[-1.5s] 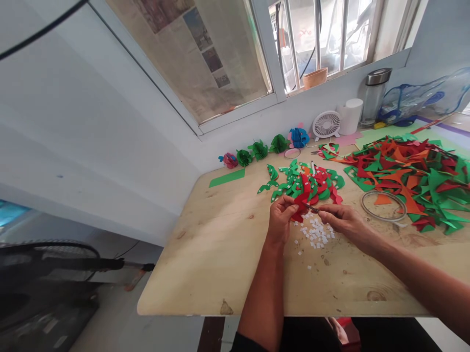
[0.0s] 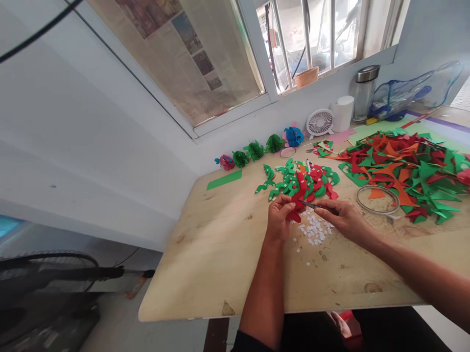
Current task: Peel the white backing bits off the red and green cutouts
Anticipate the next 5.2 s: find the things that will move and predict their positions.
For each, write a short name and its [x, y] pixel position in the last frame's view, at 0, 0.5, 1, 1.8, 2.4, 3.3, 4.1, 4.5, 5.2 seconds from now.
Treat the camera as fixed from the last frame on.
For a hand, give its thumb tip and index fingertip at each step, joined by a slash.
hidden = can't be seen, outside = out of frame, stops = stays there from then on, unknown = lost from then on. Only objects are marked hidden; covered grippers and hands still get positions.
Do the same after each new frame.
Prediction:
right hand: [315, 211]/[310, 212] [315, 211]/[312, 213] [316, 208]/[313, 208] [317, 208]/[313, 218] [316, 209]/[312, 221] [315, 211]/[314, 224] stops

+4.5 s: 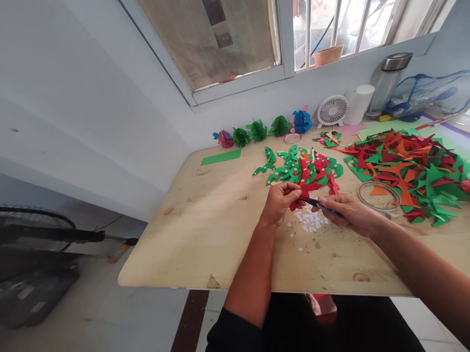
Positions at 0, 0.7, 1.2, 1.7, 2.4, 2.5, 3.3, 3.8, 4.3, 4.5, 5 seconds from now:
red paper cutout: [300, 197] [300, 196] [301, 197] [302, 196] [294, 192] [294, 191] [306, 189] [315, 195] [318, 194] [318, 191] [313, 185]
dark metal tweezers: [317, 204] [318, 204] [318, 204] [319, 204] [319, 202] [321, 199] [330, 195] [333, 194] [337, 189] [340, 185] [336, 178]
left hand: [305, 191]/[300, 191] [306, 191]/[300, 191] [306, 191]/[301, 192] [306, 192]/[302, 192] [297, 185]/[292, 185] [296, 184]/[292, 185] [307, 188]/[301, 187] [317, 191]/[310, 191] [318, 194]/[313, 190] [316, 194]/[311, 195] [311, 192]/[305, 191]
right hand: [319, 198]/[314, 213] [319, 199]/[314, 213] [319, 199]/[314, 212] [319, 199]/[314, 213] [321, 198]/[315, 212] [324, 194]/[316, 206] [319, 196]/[316, 197] [322, 193]/[321, 199] [327, 191]/[328, 197] [330, 189]/[332, 195] [336, 181]/[332, 195]

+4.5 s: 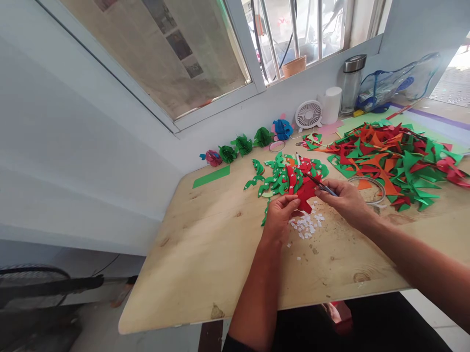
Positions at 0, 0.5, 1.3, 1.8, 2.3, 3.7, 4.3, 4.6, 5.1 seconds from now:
red paper cutout: [305, 196] [298, 191] [288, 196] [290, 197] [290, 197] [291, 188] stops
dark metal tweezers: [323, 187] [317, 180] [306, 200] [307, 201] [307, 201] [311, 197] stops
left hand: [302, 199]/[300, 200] [297, 199]/[292, 198] [285, 198]/[285, 194] [288, 199]/[288, 194] [288, 199]/[288, 194] [294, 197]/[289, 194] [295, 197]/[289, 193] [294, 196]/[290, 192] [291, 194]/[287, 189]
right hand: [314, 192]/[319, 198] [318, 184]/[318, 197] [309, 199]/[311, 213] [308, 200]/[311, 212] [309, 200]/[311, 213] [305, 199]/[311, 208] stops

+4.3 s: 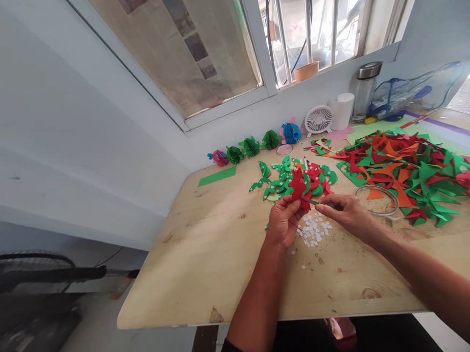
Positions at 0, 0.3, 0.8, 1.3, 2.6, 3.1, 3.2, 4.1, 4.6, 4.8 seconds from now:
red paper cutout: [299, 192] [299, 192] [301, 195] [300, 195] [302, 198] [311, 204] [316, 204] [320, 209] [304, 199] [302, 198]
dark metal tweezers: [320, 203] [321, 203] [321, 204] [320, 204] [322, 203] [323, 191] [326, 191] [328, 194] [327, 198] [323, 199]
left hand: [303, 203]/[297, 198] [303, 202]/[298, 198] [299, 199]/[295, 194] [300, 201]/[297, 198] [303, 205]/[297, 200] [315, 210]/[308, 206] [319, 212]/[312, 208] [321, 212]/[315, 211] [305, 203]/[302, 203] [301, 202]/[298, 202]
right hand: [315, 206]/[318, 214] [315, 207]/[319, 214] [316, 207]/[319, 214] [316, 209]/[318, 215] [317, 205]/[320, 214] [323, 197]/[323, 203] [322, 198]/[324, 203] [320, 200]/[322, 205] [323, 198]/[324, 210] [320, 201]/[326, 215]

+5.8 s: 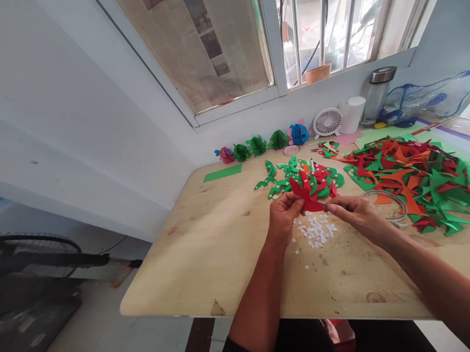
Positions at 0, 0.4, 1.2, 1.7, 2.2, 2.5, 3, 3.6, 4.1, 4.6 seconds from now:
red paper cutout: [306, 198] [307, 197] [306, 195] [306, 194] [309, 195] [308, 194] [319, 203] [324, 203] [321, 204] [326, 205]
dark metal tweezers: [331, 206] [332, 205] [334, 206] [336, 207] [338, 209] [337, 201] [337, 191] [341, 202] [344, 193] [342, 197]
left hand: [307, 199]/[302, 201] [306, 198]/[302, 199] [306, 196]/[304, 199] [308, 197]/[306, 197] [312, 199]/[309, 199] [310, 199]/[306, 197] [319, 205]/[315, 204] [326, 209]/[321, 209] [321, 208]/[317, 207] [329, 210]/[322, 208]
right hand: [327, 207]/[331, 219] [326, 206]/[328, 216] [326, 206]/[324, 212] [326, 207]/[324, 212] [327, 207]/[323, 213] [330, 201]/[329, 210] [339, 196]/[334, 203] [328, 206]/[326, 210] [334, 197]/[339, 203] [331, 201]/[331, 207]

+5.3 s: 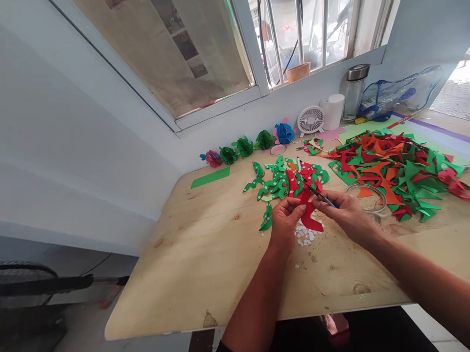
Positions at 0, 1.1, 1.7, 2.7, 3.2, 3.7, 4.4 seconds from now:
red paper cutout: [307, 208] [301, 210] [289, 205] stops
dark metal tweezers: [320, 197] [327, 200] [314, 203] stops
left hand: [307, 206]/[301, 203] [305, 206]/[302, 202] [290, 202]/[290, 203] stops

